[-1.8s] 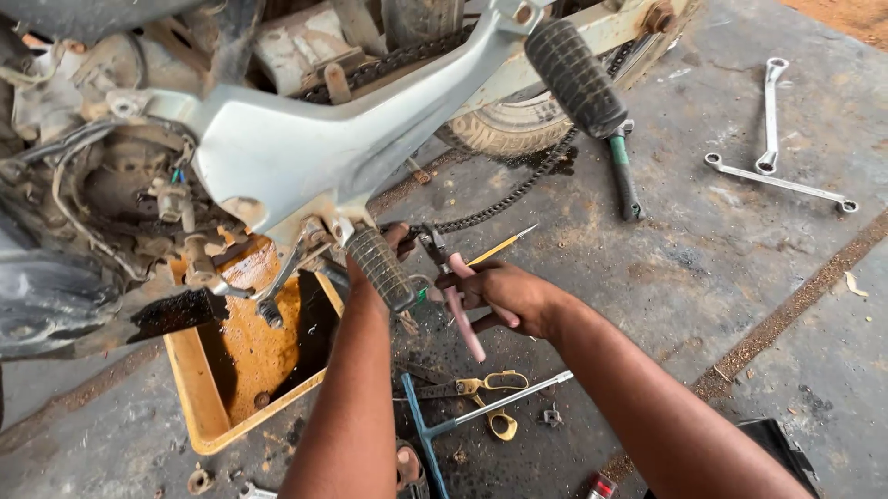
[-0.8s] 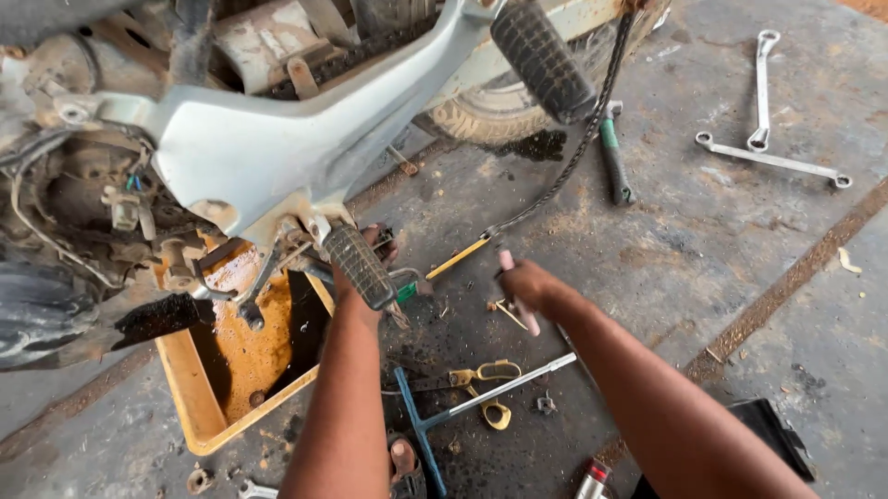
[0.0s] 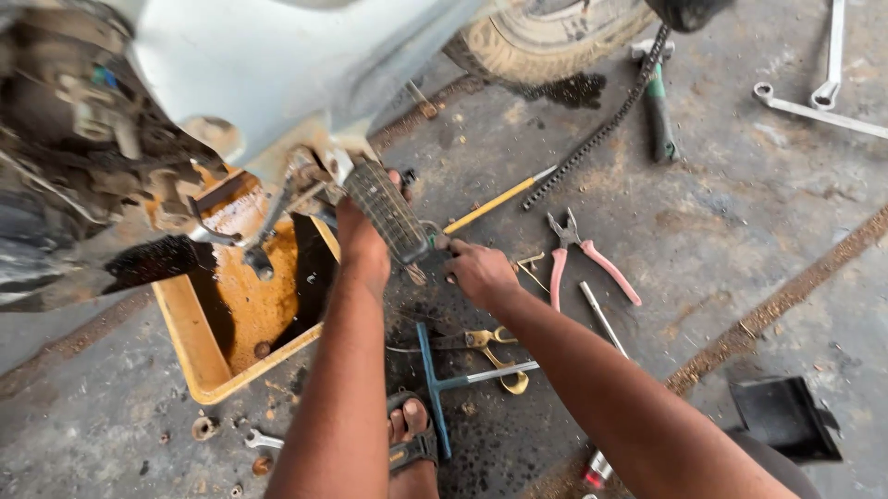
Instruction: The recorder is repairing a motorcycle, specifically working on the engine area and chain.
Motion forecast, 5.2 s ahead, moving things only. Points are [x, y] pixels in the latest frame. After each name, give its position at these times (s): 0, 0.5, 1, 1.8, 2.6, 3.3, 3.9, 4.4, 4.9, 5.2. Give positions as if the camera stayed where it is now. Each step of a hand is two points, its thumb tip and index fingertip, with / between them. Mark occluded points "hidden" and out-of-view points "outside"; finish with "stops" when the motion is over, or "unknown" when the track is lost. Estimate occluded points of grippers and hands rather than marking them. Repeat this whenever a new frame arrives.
motorcycle drive chain: [597, 136] [616, 127] [620, 125] [613, 126] [613, 120] [623, 111] [609, 125] [627, 118] [622, 122] [620, 120]
left hand: [396, 176]/[394, 177] [406, 175]/[402, 175] [421, 157]/[415, 156] [436, 164]/[425, 145] [430, 172]/[420, 153] [425, 173]/[416, 157] [417, 169]/[411, 165] [420, 164]/[416, 162] stops
right hand: [452, 276]/[443, 274] [453, 194]/[452, 184] [440, 175]/[446, 167] [446, 158]/[446, 149] [450, 157]/[436, 143] [503, 162]/[501, 149] [498, 238]/[497, 229] [509, 248]/[508, 234] [503, 260]/[497, 236] [463, 163]/[460, 158]

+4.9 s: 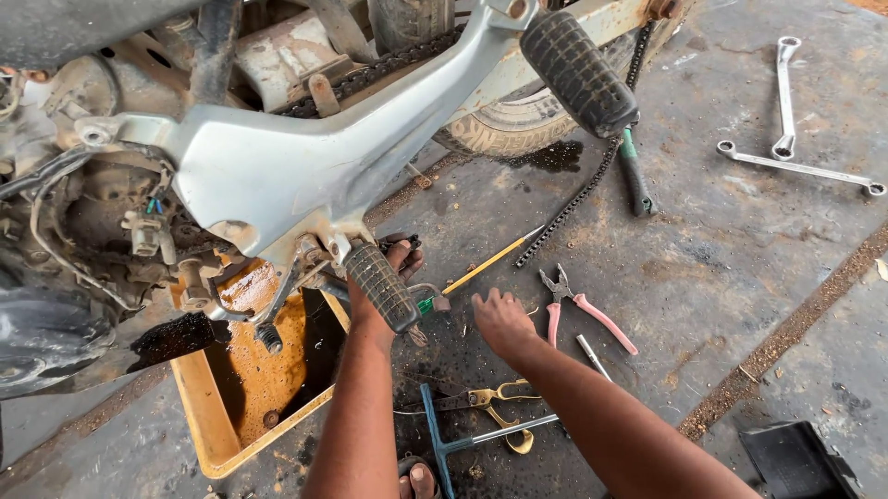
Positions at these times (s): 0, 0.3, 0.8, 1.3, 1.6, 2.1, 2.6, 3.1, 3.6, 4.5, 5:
pink-handled pliers: [572, 302] [572, 302] [572, 302] [572, 302] [572, 302] [572, 302] [572, 302] [557, 314] [532, 323] [514, 311] [473, 261]
motorcycle drive chain: [579, 197] [576, 196] [573, 193] [566, 198] [565, 194] [566, 197] [571, 195] [590, 182] [582, 187] [578, 193] [575, 188]
left hand: [402, 244]/[399, 241] [406, 241]/[402, 237] [425, 242]/[410, 231] [415, 236]/[408, 238] [408, 232]/[409, 231] [413, 222]/[410, 221] [411, 224]/[412, 231] [406, 220]/[406, 230] [401, 224]/[403, 230] [396, 222]/[400, 229] [401, 214]/[404, 220]
right hand: [493, 321]/[486, 298] [443, 238]/[442, 234] [433, 232]/[433, 230] [432, 233]/[431, 232] [426, 238]/[425, 232] [430, 228]/[424, 220] [426, 239]/[425, 231] [537, 329]/[569, 275] [541, 325]/[554, 320] [501, 317]/[520, 305] [473, 296]/[460, 257]

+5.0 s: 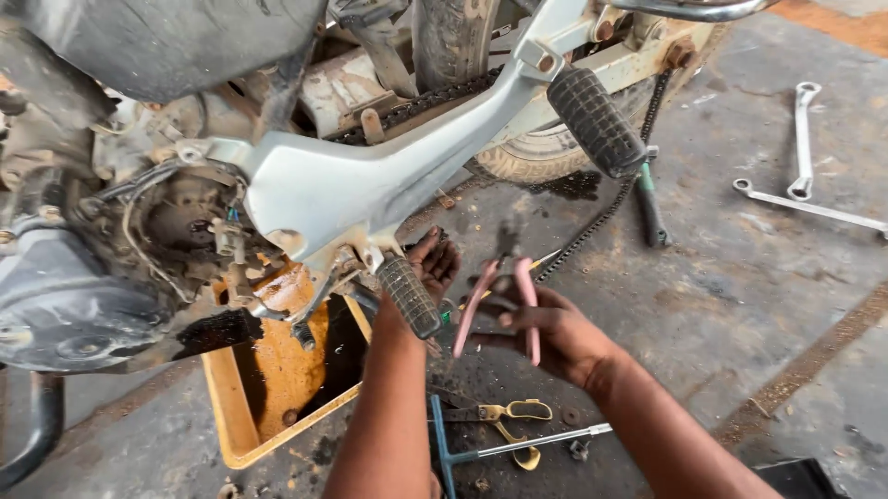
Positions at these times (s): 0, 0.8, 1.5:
pink-handled pliers: [505, 281] [486, 287] [483, 291]
right hand: [501, 314]/[488, 278] [499, 312]/[464, 298] [489, 312]/[466, 292]

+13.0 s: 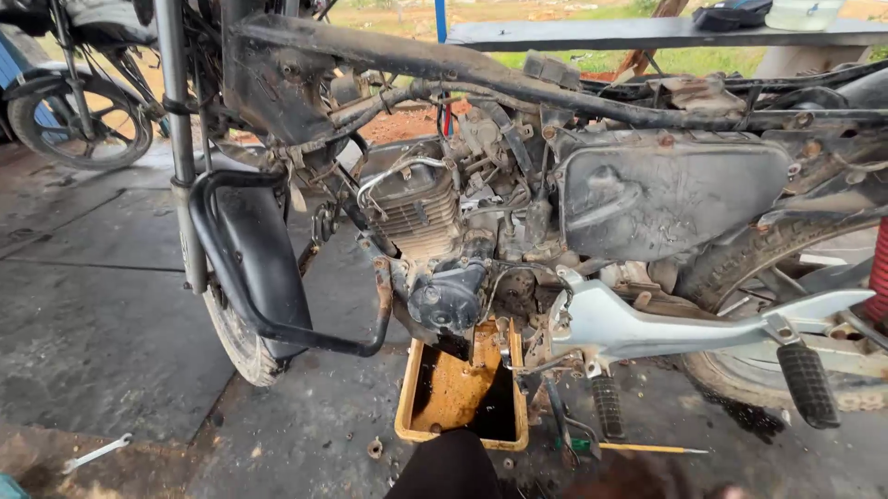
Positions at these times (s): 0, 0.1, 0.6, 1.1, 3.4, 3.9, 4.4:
left hand: [639, 485]/[628, 452] [591, 472]/[573, 431] [218, 233]/[165, 231] [231, 242]/[206, 239] unknown

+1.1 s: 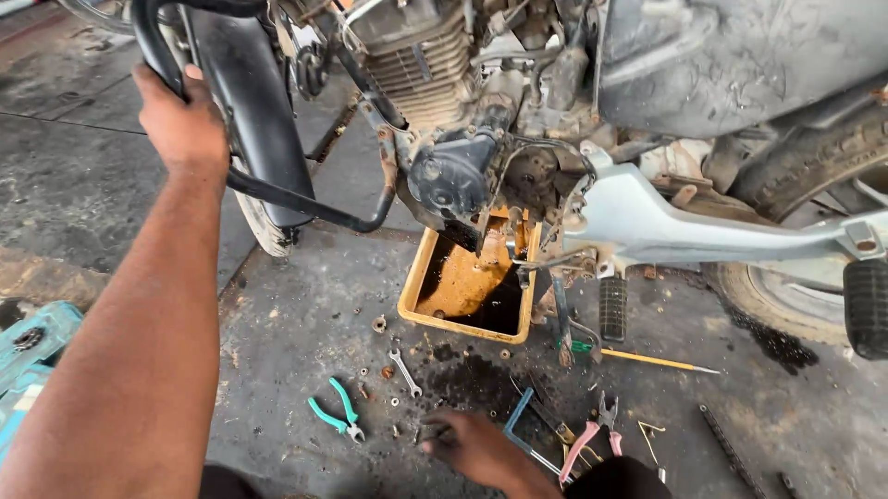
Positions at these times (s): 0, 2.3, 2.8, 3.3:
right hand: [427, 450]/[427, 425] outside outside outside

